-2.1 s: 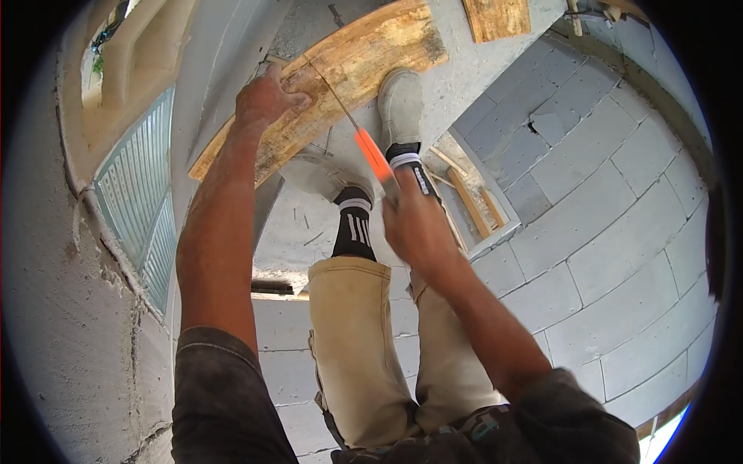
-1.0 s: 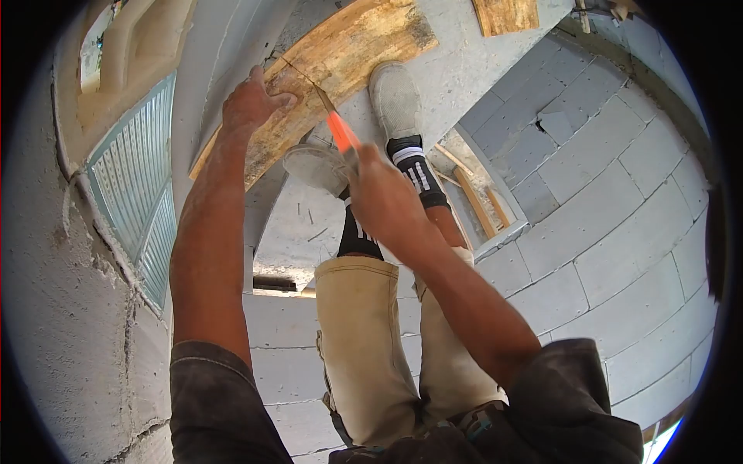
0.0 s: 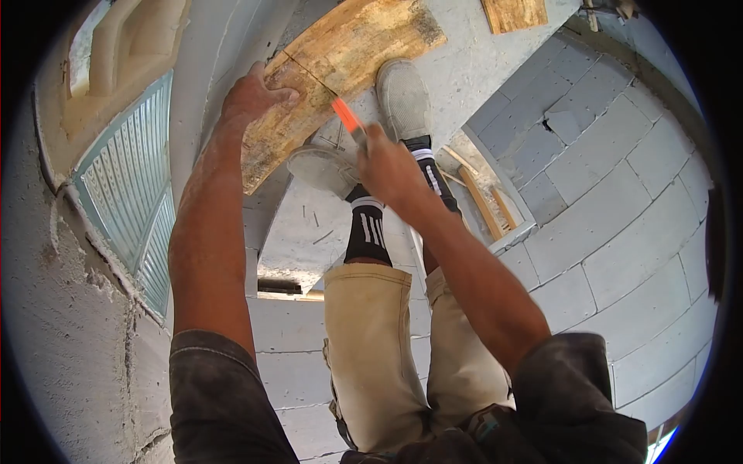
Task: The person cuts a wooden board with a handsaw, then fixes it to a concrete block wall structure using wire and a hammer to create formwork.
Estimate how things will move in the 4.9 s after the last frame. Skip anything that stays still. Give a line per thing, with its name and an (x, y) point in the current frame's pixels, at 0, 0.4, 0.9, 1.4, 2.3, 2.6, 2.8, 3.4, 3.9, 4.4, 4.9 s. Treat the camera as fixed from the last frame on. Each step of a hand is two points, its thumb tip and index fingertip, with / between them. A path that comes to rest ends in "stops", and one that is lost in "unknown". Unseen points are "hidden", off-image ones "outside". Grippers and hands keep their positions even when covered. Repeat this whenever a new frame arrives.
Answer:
handsaw with orange handle: (339, 106) (349, 110) (351, 114) (376, 140) (390, 156) (331, 92) (373, 135) (382, 124) (499, 30) (502, 20) (502, 20)
long wooden board: (274, 123) (276, 121) (276, 124) (263, 126) (271, 124) (271, 124) (274, 121) (265, 158) (366, 202) (294, 302) (328, 296)
left hand: (294, 98)/(266, 78) (294, 95)/(265, 78) (297, 98)/(260, 82) (299, 101)/(261, 84) (291, 94)/(259, 77) (288, 91)/(262, 75) (289, 91)/(262, 72) (309, 120)/(274, 105) (387, 158)/(362, 145) (292, 264)/(273, 256) (337, 295)/(323, 298)
right hand: (369, 154)/(375, 145) (378, 158)/(387, 150) (380, 168)/(389, 156) (409, 204)/(422, 184) (417, 208)/(425, 197) (361, 131)/(367, 121) (400, 188)/(407, 173) (437, 206)/(444, 187) (485, 118)/(499, 96) (567, 29)/(568, 23) outside

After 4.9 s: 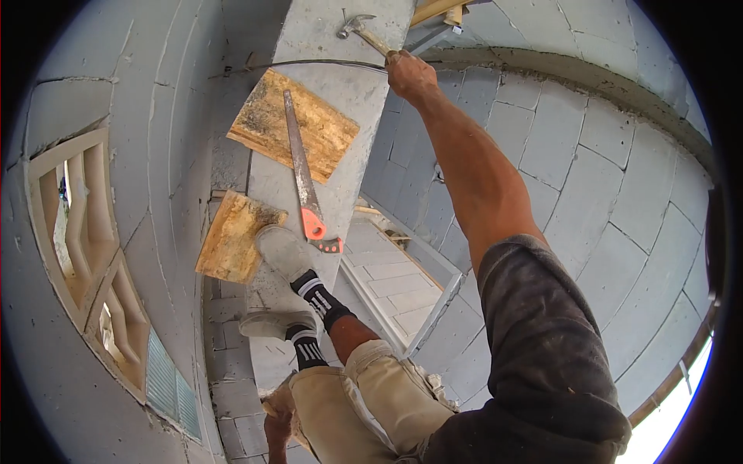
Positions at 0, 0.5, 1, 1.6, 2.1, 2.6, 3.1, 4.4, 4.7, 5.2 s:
long wooden board: (286, 412) (281, 418) (278, 391) (305, 383) (278, 435) outside outside hidden hidden hidden
thin tie wire strands: (325, 61) (330, 67) (298, 115) (275, 153) (242, 224) (284, 262) (253, 291) hidden hidden hidden
left hand: (290, 410)/(284, 413) (270, 413)/(259, 407) (273, 396)/(253, 392) (301, 408)/(278, 399) (280, 456)/(259, 450) outside outside unknown
right hand: (392, 64)/(392, 62) (380, 65)/(384, 60) (349, 115)/(358, 115) (312, 183)/(317, 174) (333, 319)/(325, 288) (324, 277)/(313, 267) (311, 312)/(308, 298) unknown

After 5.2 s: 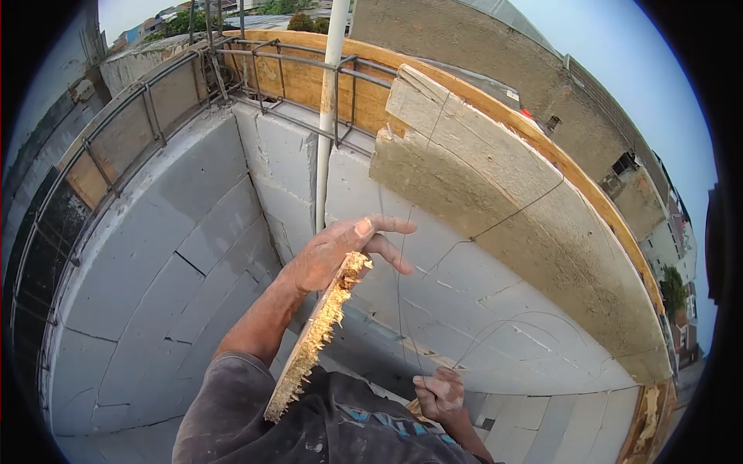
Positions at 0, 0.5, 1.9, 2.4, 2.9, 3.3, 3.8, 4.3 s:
long wooden board: (317, 334) (282, 273) (305, 229) (314, 239) (291, 216) (286, 199) (281, 209) (292, 225)
thin tie wire strands: (447, 342) (382, 334) (421, 340) (403, 315) (418, 303) (417, 293) (412, 286) (426, 314)
left hand: (374, 216)/(407, 232) (328, 182)/(344, 216) (351, 156)/(371, 179) (347, 161)/(362, 190) (345, 152)/(362, 159) (355, 144)/(365, 155) (345, 148)/(351, 162) (341, 158)/(336, 178)
right hand: (415, 384)/(417, 379) (400, 405)/(405, 401) (415, 397)/(425, 395) (414, 384)/(419, 382) (412, 380)/(423, 380) (407, 371)/(420, 371) (421, 364)/(429, 362) (419, 366)/(424, 346)

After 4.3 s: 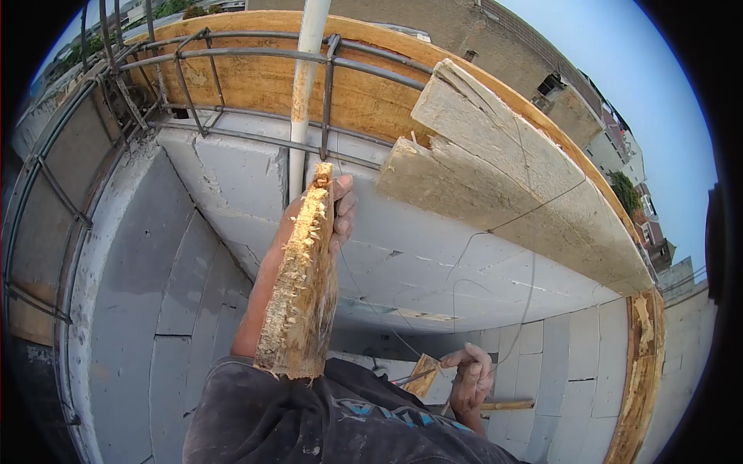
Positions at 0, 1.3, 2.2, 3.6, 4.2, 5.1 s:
long wooden board: (301, 278) (319, 282) (333, 297) (350, 297) (317, 275) (308, 274)
thin tie wire strands: (488, 331) (350, 165) (365, 157) (330, 254) (352, 252) (412, 171)
left hand: (331, 175)/(338, 205) (357, 189)/(371, 191) (359, 177)/(391, 192) (349, 183)/(354, 200) (353, 184)/(349, 199) (354, 187)/(350, 197)
right hand: (480, 367)/(473, 345) (344, 164)/(348, 153) (356, 150)/(357, 136) (368, 127)/(357, 121) (367, 130)/(367, 129) (365, 137)/(374, 138)

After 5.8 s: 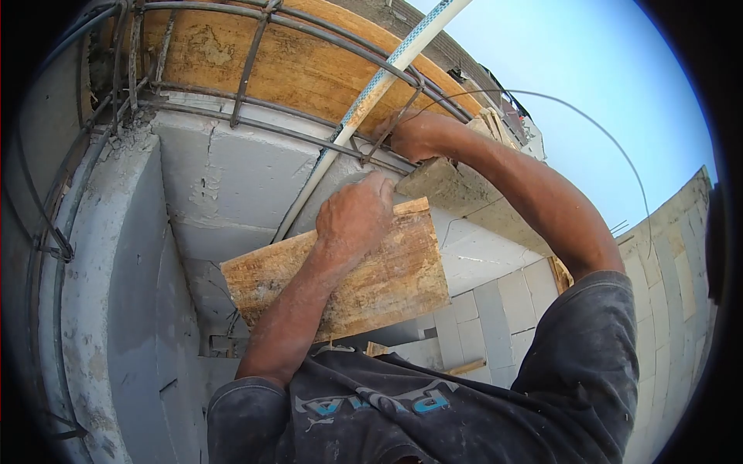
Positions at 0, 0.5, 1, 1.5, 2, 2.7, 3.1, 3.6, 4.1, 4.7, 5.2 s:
long wooden board: (342, 273) (332, 269) (330, 271) (341, 266) (355, 271) (360, 268) (358, 270) (369, 270) (377, 271) (384, 269) (385, 276)
thin tie wire strands: (476, 95) (436, 205) (397, 237) (367, 203) (367, 192) (391, 184) (394, 184) (398, 182) (399, 180) (388, 175) (398, 179)
left hand: (387, 185)/(374, 194) (381, 185)/(368, 194) (383, 186)/(367, 193) (387, 189)/(374, 196) (391, 200)/(379, 205) (392, 194)/(382, 201) (390, 196)/(379, 205) (392, 193)/(382, 204) (393, 194)/(383, 200) (384, 191)/(378, 194) (382, 190)/(377, 195)
right hand: (400, 147)/(389, 141) (399, 141)/(369, 139) (388, 143)/(375, 140) (382, 147)/(391, 143) (386, 150)/(387, 144) (391, 146)/(392, 145) (392, 150)/(392, 148) (394, 148)/(393, 144) (395, 147)/(394, 149) (392, 143)/(392, 143) (427, 242)/(416, 221)

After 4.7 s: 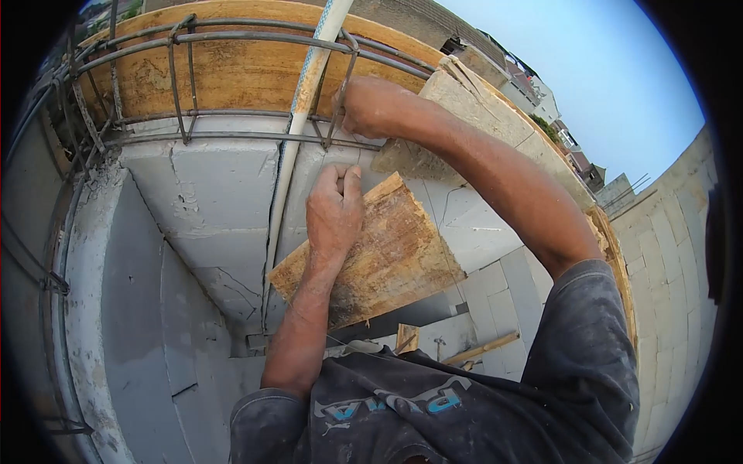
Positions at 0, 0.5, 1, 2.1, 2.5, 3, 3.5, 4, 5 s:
long wooden board: (369, 255) (369, 263) (349, 271) (325, 363) (329, 358) (339, 348) (335, 351) (332, 353) (326, 343)
thin tie wire strands: (358, 153) (360, 157) (401, 82) (396, 32) (353, 78) (364, 79) (374, 73) (382, 68) (381, 71)
left hand: (355, 171)/(353, 176) (352, 171)/(351, 176) (349, 197)/(343, 204) (269, 316)/(273, 323) (281, 308)/(283, 314) (284, 294)/(286, 300) unknown
right hand: (355, 118)/(357, 118) (389, 223)/(380, 200) (633, 104)/(619, 91) (541, 19)/(528, 15) (493, 32)/(480, 27) (486, 27)/(476, 22) unknown

